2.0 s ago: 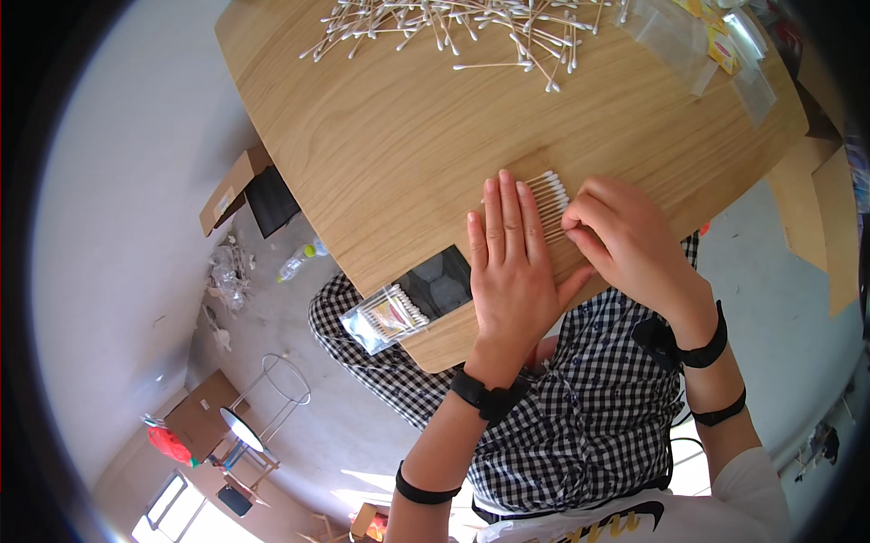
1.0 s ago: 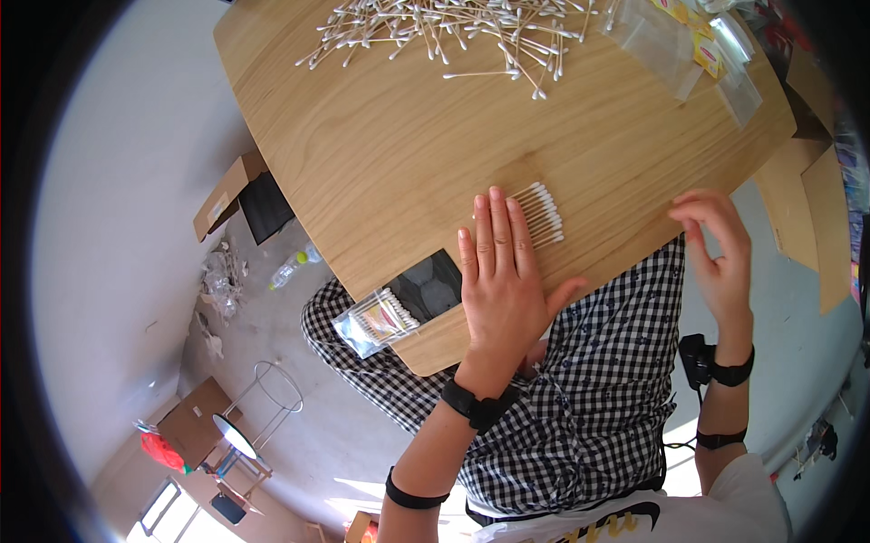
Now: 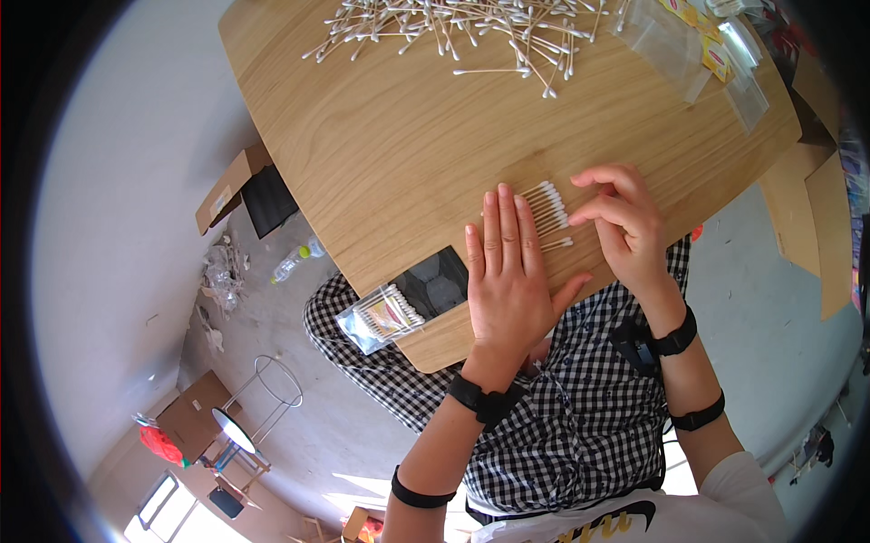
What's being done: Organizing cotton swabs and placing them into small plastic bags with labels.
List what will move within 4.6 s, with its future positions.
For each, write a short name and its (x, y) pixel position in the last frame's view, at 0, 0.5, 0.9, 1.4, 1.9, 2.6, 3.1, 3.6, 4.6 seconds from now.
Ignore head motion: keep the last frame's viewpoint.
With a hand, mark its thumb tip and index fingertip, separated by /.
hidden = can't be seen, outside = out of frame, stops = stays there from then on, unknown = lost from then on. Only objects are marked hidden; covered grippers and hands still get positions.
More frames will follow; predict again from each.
row of cotton swabs: (540, 214) (539, 214) (540, 215) (542, 216) (542, 219) (544, 224) (527, 240) (504, 243) (461, 263)
right hand: (595, 208)/(581, 220) (595, 207)/(581, 219) (595, 205)/(578, 213) (597, 209)/(574, 206) (595, 204)/(571, 198) (586, 199)/(568, 191) (572, 189)/(571, 143) (511, 200)/(500, 148) (464, 214)/(427, 175)

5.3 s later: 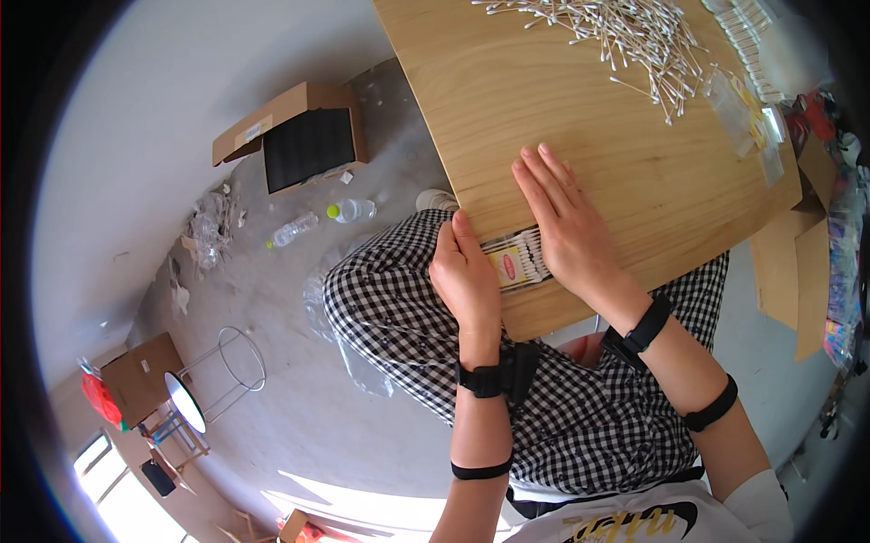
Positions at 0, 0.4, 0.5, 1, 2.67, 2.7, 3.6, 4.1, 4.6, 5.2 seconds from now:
labeled plastic bag of cotton swabs: (506, 262) (505, 262) (506, 262) hidden (480, 285) stops
bunch of cotton swabs: hidden hidden hidden hidden (633, 158) (632, 158) (644, 166) (651, 192) (635, 179) (613, 163)
left hand: (457, 213)/(471, 239) (460, 213)/(471, 239) (462, 212)/(472, 239) (475, 210)/(478, 236) (614, 201)/(595, 117) (617, 199)/(599, 113) (613, 182)/(621, 161) (576, 165)/(580, 150) (628, 206)/(623, 143) (642, 207)/(603, 128)
right hand: (543, 212)/(522, 165) (528, 215)/(505, 169) (526, 216)/(503, 169) (479, 233)/(463, 184) (650, 183)/(653, 134) (650, 180)/(654, 131) (663, 180)/(666, 157) (673, 192)/(674, 186) (649, 202)/(659, 162) (681, 191)/(685, 170)

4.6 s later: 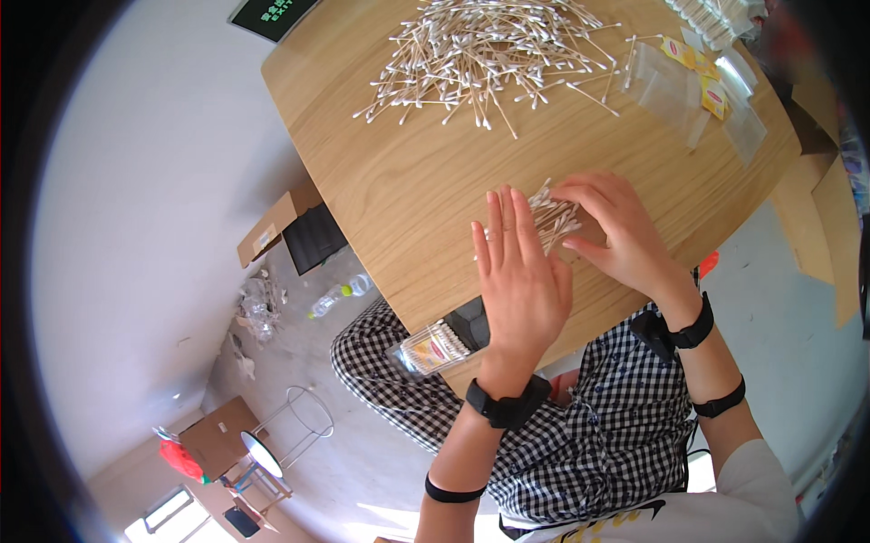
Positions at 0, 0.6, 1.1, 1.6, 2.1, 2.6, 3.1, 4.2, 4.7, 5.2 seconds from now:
bunch of cotton swabs: (549, 220) (533, 205) (534, 225) (557, 242) (556, 240) (552, 246) (546, 249) (543, 256) (552, 256) (560, 256)
small bunch of cotton swabs: hidden hidden (499, 216) (489, 182) stops
left hand: (545, 251)/(517, 194) (581, 237)/(505, 178) (603, 274)/(528, 213) (610, 291)/(538, 227) (595, 278)/(519, 217) (553, 268)/(519, 239) (516, 256)/(507, 251) (467, 278)/(458, 222) (574, 275)/(500, 220) (605, 288)/(531, 231)
right hand: (575, 236)/(562, 197) (617, 208)/(611, 184) (619, 203)/(614, 187) (618, 203)/(613, 189) (594, 213)/(586, 203) (579, 176)/(572, 174) (562, 210)/(551, 208) (608, 212)/(570, 181) (630, 215)/(584, 179) (636, 227)/(597, 183)

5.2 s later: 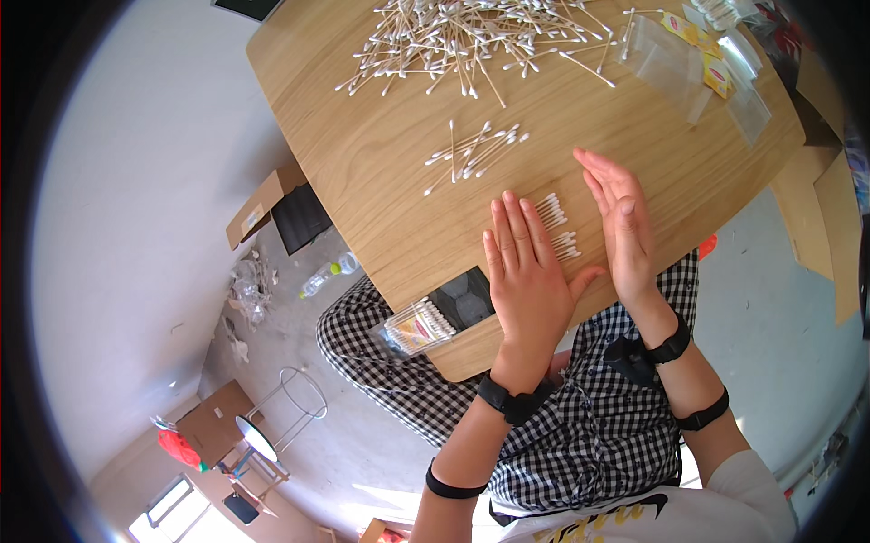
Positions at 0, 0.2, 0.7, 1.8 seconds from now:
left hand: (598, 265)/(520, 203) (556, 257)/(482, 207) (509, 261)/(469, 202) (617, 300)/(545, 242)
right hand: (632, 197)/(590, 153) (629, 201)/(583, 155) (617, 220)/(566, 170) (574, 234)/(581, 231)

